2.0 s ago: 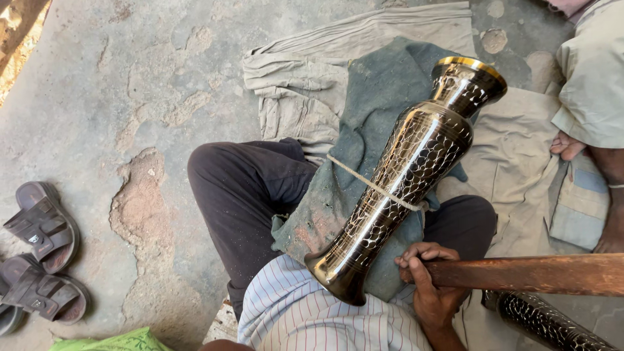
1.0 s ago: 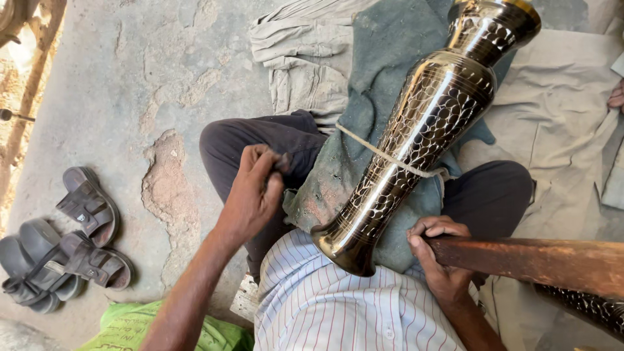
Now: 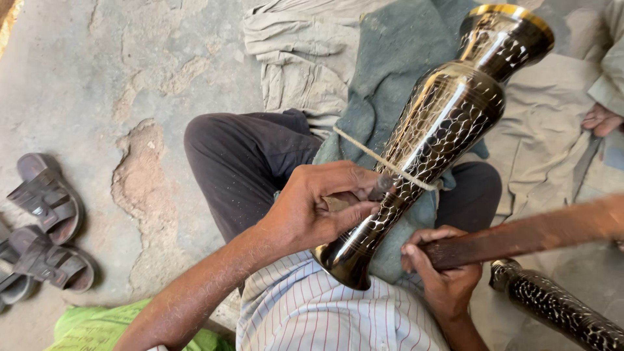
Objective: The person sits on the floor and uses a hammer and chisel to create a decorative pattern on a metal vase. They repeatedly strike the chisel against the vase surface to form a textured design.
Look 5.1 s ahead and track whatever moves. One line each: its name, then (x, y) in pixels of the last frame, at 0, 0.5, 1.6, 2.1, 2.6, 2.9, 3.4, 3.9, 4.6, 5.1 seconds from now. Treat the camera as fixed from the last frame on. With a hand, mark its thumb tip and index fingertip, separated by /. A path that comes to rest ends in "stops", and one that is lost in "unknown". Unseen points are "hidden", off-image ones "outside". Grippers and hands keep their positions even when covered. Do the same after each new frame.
wooden mallet stick: (531, 234) (572, 250) (601, 226) (553, 229) (572, 214) (612, 248) (619, 260) (616, 237) (623, 250) (579, 206)
small metal chisel: (380, 188) (404, 195) (423, 199) (424, 193) (428, 190) (430, 185) (428, 187) (428, 187) (423, 180) (423, 182)
left hand: (372, 216)/(382, 184) (396, 219)/(416, 178) (404, 215)/(435, 186) (404, 210)/(436, 181) (413, 204)/(440, 177) (417, 201)/(446, 173) (416, 204)/(445, 173) (405, 205)/(440, 176) (407, 200)/(436, 168) (407, 202)/(437, 170)
right hand: (415, 250)/(436, 235) (475, 277)/(505, 254) (564, 267)/(562, 255) (562, 260)/(566, 239) (562, 258)/(568, 239) (565, 259)/(571, 240) (570, 250)/(577, 231) (577, 260)/(585, 242) (585, 238)/(596, 220) (580, 250)/(590, 231)

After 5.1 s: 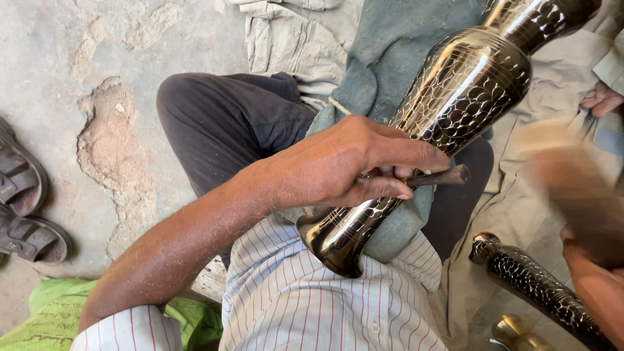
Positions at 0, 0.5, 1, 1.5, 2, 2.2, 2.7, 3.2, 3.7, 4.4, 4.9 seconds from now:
wooden mallet stick: (577, 195) (602, 183) (616, 189) (574, 288) (543, 278) (552, 216) (500, 225) (573, 262) (572, 244) (574, 288) (581, 268)
small metal chisel: (432, 178) (431, 179) (426, 183) (429, 191) (458, 210) (463, 212) (465, 214) (463, 218) (462, 222) (457, 220) (457, 222)
left hand: (411, 200)/(450, 165) (409, 202)/(444, 168) (406, 203)/(442, 168) (421, 207)/(447, 175) (434, 219)/(468, 190) (437, 226)/(475, 196) (447, 226)/(482, 197) (444, 229)/(480, 203) (444, 234)/(482, 209) (434, 231)/(477, 208) (430, 232)/(478, 213)
right hand: (572, 239)/(584, 220) (570, 231)/(587, 214) (573, 235)/(589, 220) (515, 252)/(542, 256) (506, 266)/(524, 250) (484, 266)/(490, 269) (501, 262)/(521, 254) (513, 266)/(535, 259) (515, 272)/(531, 272) (531, 266)/(527, 283) (528, 274)/(540, 286)

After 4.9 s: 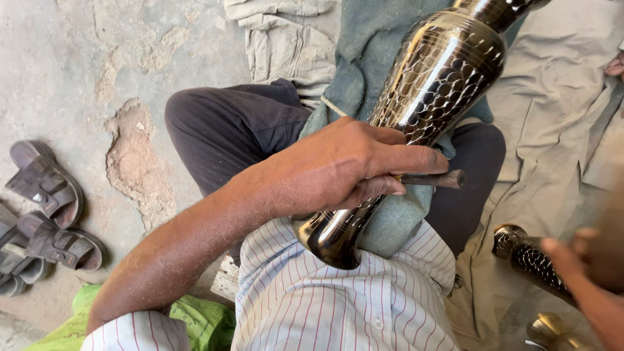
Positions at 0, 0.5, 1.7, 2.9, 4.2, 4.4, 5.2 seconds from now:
wooden mallet stick: (606, 239) (608, 268) (533, 174) (578, 220) (563, 242) (563, 294) (522, 194)
small metal chisel: (429, 179) (423, 179) (448, 183) (444, 187) (436, 200) (431, 201) (425, 199)
left hand: (405, 194)/(448, 166) (400, 194)/(439, 163) (425, 200)/(457, 167) (425, 197)/(462, 174) (408, 216)/(453, 191) (413, 211)/(440, 185) (406, 215)/(430, 181)
right hand: (546, 251)/(562, 262) (544, 241)/(546, 251) (523, 234)/(549, 202) (515, 243)/(538, 219) (517, 266)/(532, 252) (500, 269)/(540, 260) (534, 243)/(537, 236)

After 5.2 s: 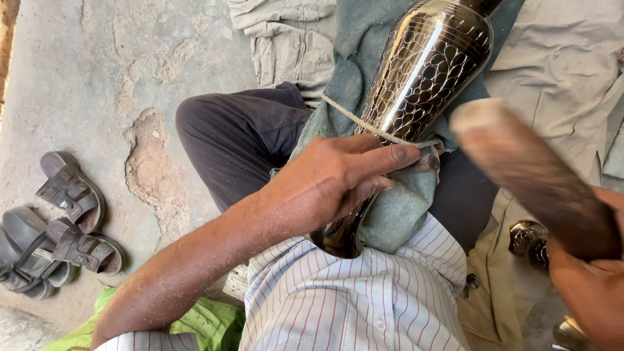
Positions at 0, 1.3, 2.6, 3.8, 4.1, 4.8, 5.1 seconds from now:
wooden mallet stick: (536, 177) (591, 196) (585, 255) (610, 269) (603, 267) (600, 265) (600, 261)
small metal chisel: (413, 168) (426, 165) (423, 163) (422, 157) (421, 159) (420, 156) (420, 153)
left hand: (394, 185)/(418, 149) (403, 180)/(434, 146) (405, 180)/(432, 145) (405, 176)/(428, 140) (404, 175)/(429, 140) stops
right hand: (553, 229)/(556, 222) (559, 224)/(559, 225) (566, 228)/(577, 238) (584, 233)/(595, 246) (586, 235)/(603, 247) (588, 237)/(608, 245) (588, 230)/(604, 235)

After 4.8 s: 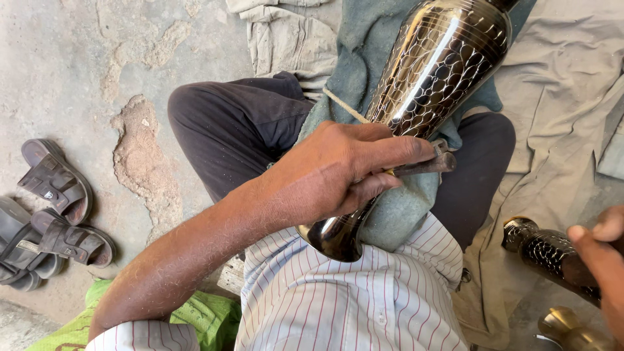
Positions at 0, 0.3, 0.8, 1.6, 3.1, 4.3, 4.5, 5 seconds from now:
wooden mallet stick: (590, 270) (590, 266) (567, 178) (432, 222) (485, 237) (595, 256) (574, 249) (504, 196)
small metal chisel: (423, 166) (424, 163) (423, 160) (286, 140) (374, 178) (448, 180) (422, 168) (238, 116)
left hand: (402, 182)/(433, 146) (407, 183)/(436, 146) (403, 181)/(428, 143) (308, 147)/(296, 125) (386, 193)/(387, 172) (410, 189)/(435, 168) (401, 175)/(419, 156) (250, 123)/(245, 111)
right hand: (579, 240)/(598, 249) (579, 233)/(595, 239) (565, 240)/(573, 237) (437, 240)/(448, 214) (433, 155)/(438, 135) (479, 241)/(490, 238) (479, 244)/(492, 242) (449, 210)/(459, 203)

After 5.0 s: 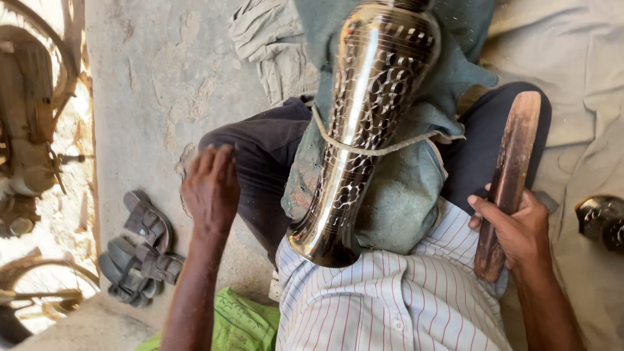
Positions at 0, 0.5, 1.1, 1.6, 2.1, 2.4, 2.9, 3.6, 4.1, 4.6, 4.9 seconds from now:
wooden mallet stick: (509, 180) (553, 206) (489, 215) (585, 224) (536, 220) (530, 210) (526, 251) (438, 205) (455, 171) (417, 203) (532, 178)
small metal chisel: (228, 151) (398, 179) (408, 182) (414, 182) (414, 183) (340, 181) (340, 191) (364, 197) (364, 196) (347, 195) (351, 195)
left hand: (241, 155)/(233, 145) (346, 197)/(369, 175) (370, 190)/(409, 166) (372, 185)/(413, 163) (362, 187)/(405, 168) (345, 201)/(358, 162) (336, 215)/(350, 180) (348, 216)/(364, 180) (348, 215)/(366, 180) (342, 214)/(360, 180) (337, 215)/(355, 180)
right hand: (475, 201)/(489, 191) (490, 228)/(514, 203) (496, 254)/(524, 223) (510, 244)/(533, 217) (508, 250)/(525, 229) (490, 234)/(508, 214) (519, 247)/(543, 225) (527, 241)/(544, 192) (508, 229)/(519, 190) (523, 229)/(534, 197) (559, 224)/(584, 209)

